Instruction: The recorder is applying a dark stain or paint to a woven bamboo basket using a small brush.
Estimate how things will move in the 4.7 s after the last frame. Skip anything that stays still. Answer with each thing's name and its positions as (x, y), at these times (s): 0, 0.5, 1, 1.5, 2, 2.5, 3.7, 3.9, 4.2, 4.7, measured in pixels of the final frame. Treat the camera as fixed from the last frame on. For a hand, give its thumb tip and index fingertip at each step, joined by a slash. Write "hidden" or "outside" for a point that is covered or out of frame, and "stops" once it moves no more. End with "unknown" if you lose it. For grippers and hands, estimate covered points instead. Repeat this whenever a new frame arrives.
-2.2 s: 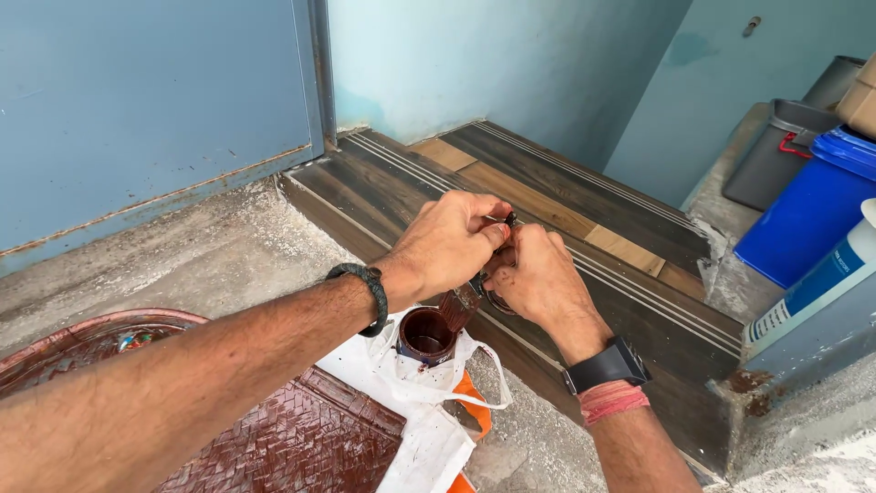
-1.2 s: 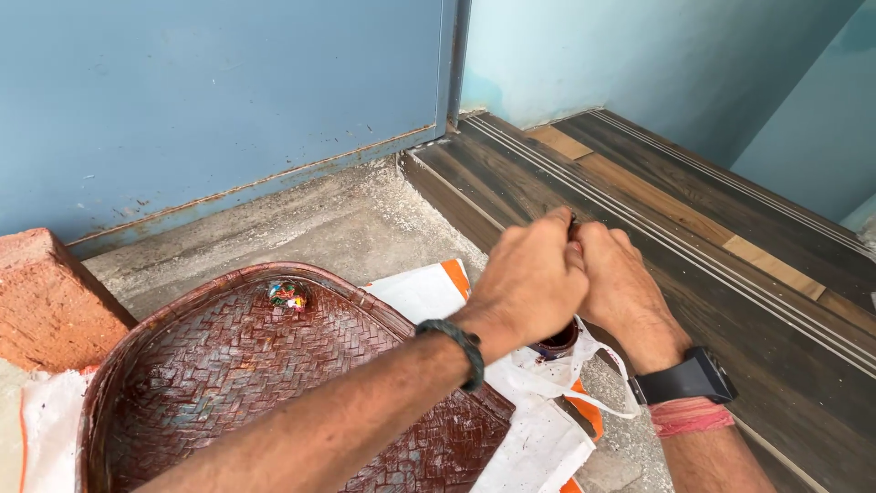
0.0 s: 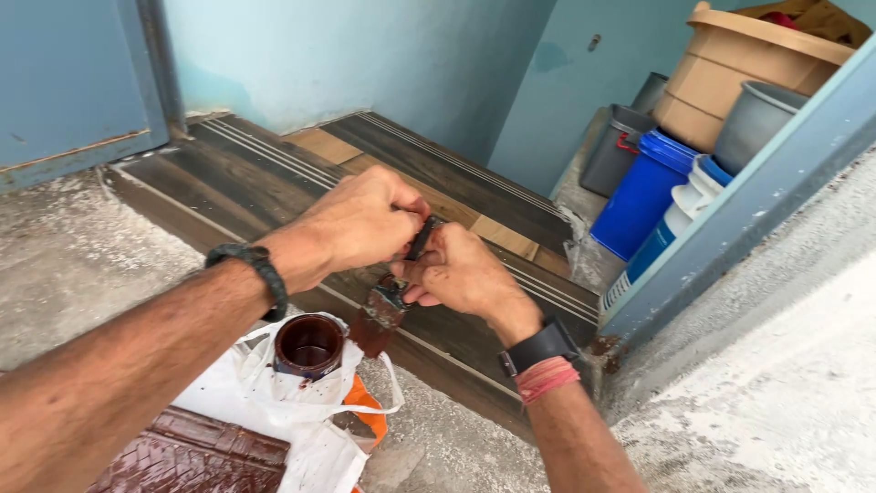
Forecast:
small black-handled paintbrush: (393, 289) (370, 303) (329, 328) (319, 346) (309, 327) (347, 304) (334, 302) (358, 303) (379, 298) (377, 285)
left hand: (413, 222)/(426, 225) (381, 245)/(394, 234) (347, 273)/(352, 270) (339, 304)/(334, 311) (325, 285)/(321, 282) (378, 244)/(382, 238) (369, 228)/(360, 262) (370, 226)/(361, 253) (374, 228)/(365, 245) (392, 241)/(375, 287)
right hand: (404, 271)/(405, 270) (395, 287)/(384, 284) (341, 308)/(353, 311) (328, 335)/(342, 339) (317, 316)/(335, 314) (370, 286)/(377, 280) (358, 289)/(358, 295) (369, 281)/(375, 293) (389, 274)/(399, 294) (368, 295)/(379, 291)

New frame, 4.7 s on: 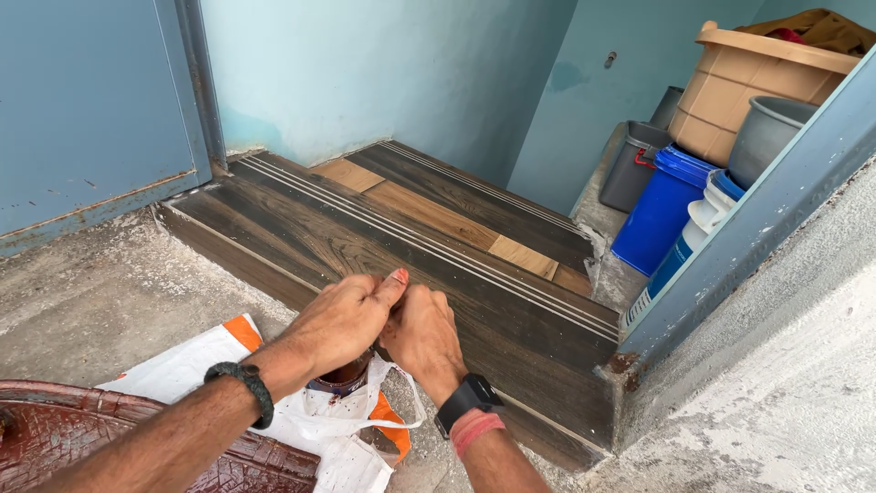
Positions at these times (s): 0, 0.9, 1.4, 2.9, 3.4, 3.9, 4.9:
small black-handled paintbrush: (390, 312) (334, 322) (194, 394) outside outside outside outside
left hand: (402, 270)/(388, 313) (352, 213)/(353, 274) (202, 226)/(230, 318) unknown
right hand: (382, 321)/(393, 317) (349, 305)/(360, 322) (210, 356)/(233, 367) outside outside outside outside

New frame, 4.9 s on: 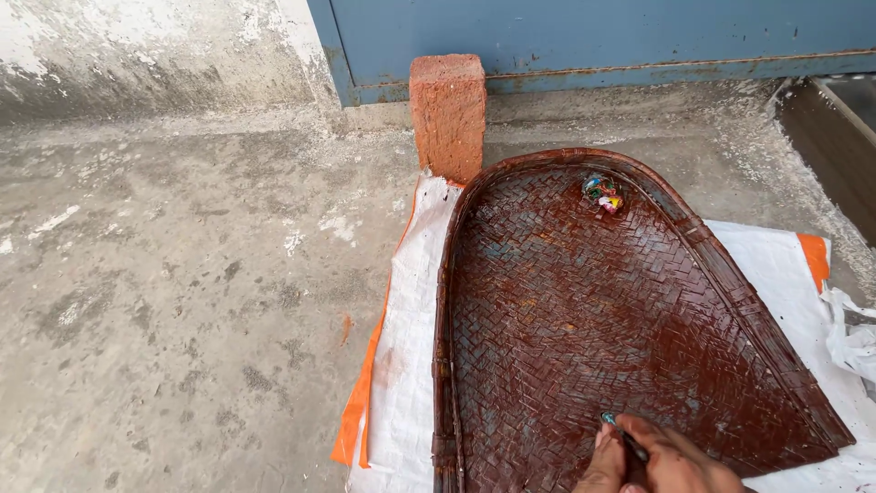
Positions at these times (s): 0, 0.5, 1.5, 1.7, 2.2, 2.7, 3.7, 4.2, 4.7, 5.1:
small black-handled paintbrush: (612, 423) (612, 426) (591, 425) (585, 425) (660, 365) (567, 389) (625, 409) (579, 400) (643, 360) (571, 370)
right hand: (648, 449)/(647, 414) (655, 445)/(648, 418) (620, 463)/(621, 432) (627, 438)/(616, 411) (669, 405)/(684, 379) (604, 397)/(596, 376) (643, 422)/(647, 397) (596, 425)/(607, 411) (655, 388)/(664, 370) (620, 384)/(605, 360)

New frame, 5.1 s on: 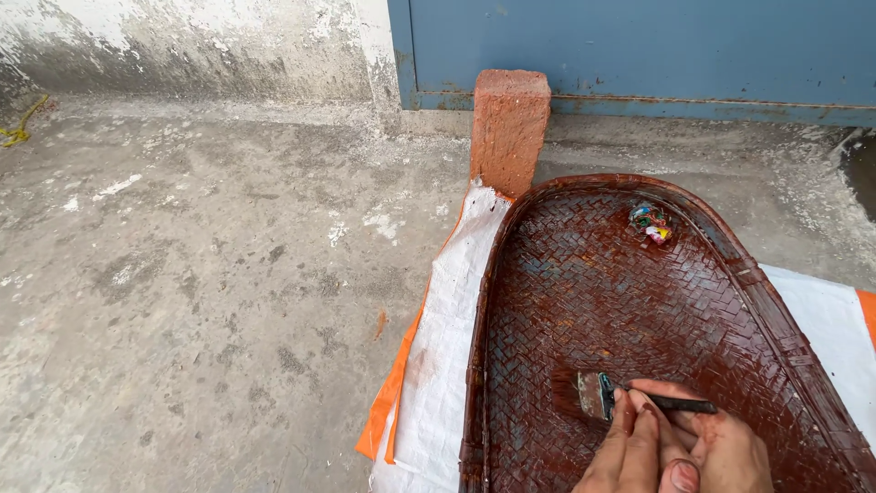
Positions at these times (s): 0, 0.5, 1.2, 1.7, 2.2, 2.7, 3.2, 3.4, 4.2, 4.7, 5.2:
small black-handled paintbrush: (615, 396) (678, 388) (698, 360) (641, 358) (657, 345) (683, 336) (620, 332) (618, 335) (607, 310) (623, 302) (665, 273)
left hand: (673, 448)/(641, 413) (703, 439)/(673, 415) (721, 422)/(685, 385) (716, 419)/(660, 374) (712, 415)/(657, 369) (734, 409)/(679, 357) (685, 412)/(635, 351) (682, 399)/(622, 351) (661, 324)/(621, 311) (662, 316)/(626, 312) (693, 296)/(657, 294)
right hand: (666, 417)/(650, 391) (715, 416)/(707, 386) (708, 394)/(716, 362) (683, 376)/(667, 352) (682, 357)/(684, 342) (692, 350)/(691, 348) (648, 345)/(639, 332) (636, 337)/(630, 339) (640, 311)/(623, 314) (647, 322)/(647, 304) (676, 299)/(677, 288)

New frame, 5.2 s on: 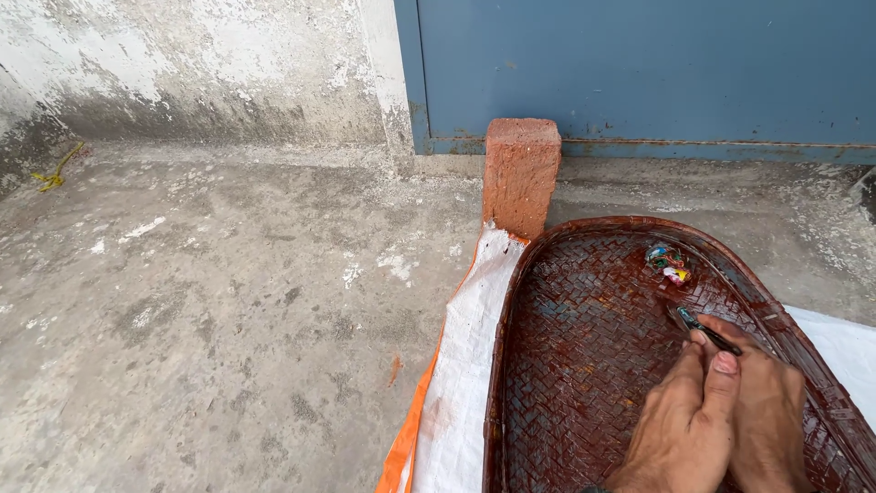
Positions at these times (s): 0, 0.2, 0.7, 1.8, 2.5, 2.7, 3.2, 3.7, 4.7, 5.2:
small black-handled paintbrush: (691, 322) (685, 334) (662, 327) (671, 331) (847, 379) outside outside outside outside outside
left hand: (725, 352)/(684, 345) (716, 352)/(677, 349) (701, 348)/(670, 342) (722, 369)/(674, 345) outside/(861, 387) outside outside outside outside outside
right hand: (703, 347)/(703, 334) (697, 356)/(698, 338) (680, 352)/(678, 333) (699, 356)/(692, 339) (869, 394)/(870, 384) outside outside outside outside outside

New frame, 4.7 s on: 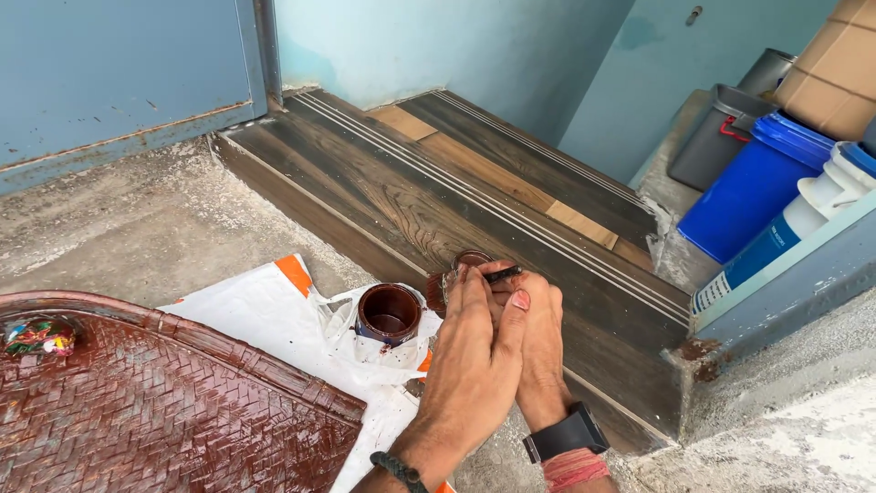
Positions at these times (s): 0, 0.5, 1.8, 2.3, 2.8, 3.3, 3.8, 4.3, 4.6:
small black-handled paintbrush: (463, 282) (461, 290) (417, 280) (405, 293) (447, 280) (452, 279) (414, 282) (440, 293) (454, 292)
left hand: (520, 299)/(469, 270) (512, 304)/(466, 284) (440, 280)/(419, 289) (424, 295)/(406, 298) (471, 289)/(426, 269) (471, 288)/(437, 273) (437, 291)/(410, 281) (484, 300)/(456, 282) (493, 300)/(464, 279)
right hand: (477, 289)/(481, 288) (483, 303)/(493, 291) (419, 292)/(432, 279) (414, 306)/(419, 294) (442, 285)/(453, 273) (449, 282)/(465, 280) (419, 295)/(427, 289) (472, 285)/(459, 286) (476, 290)/(499, 283)

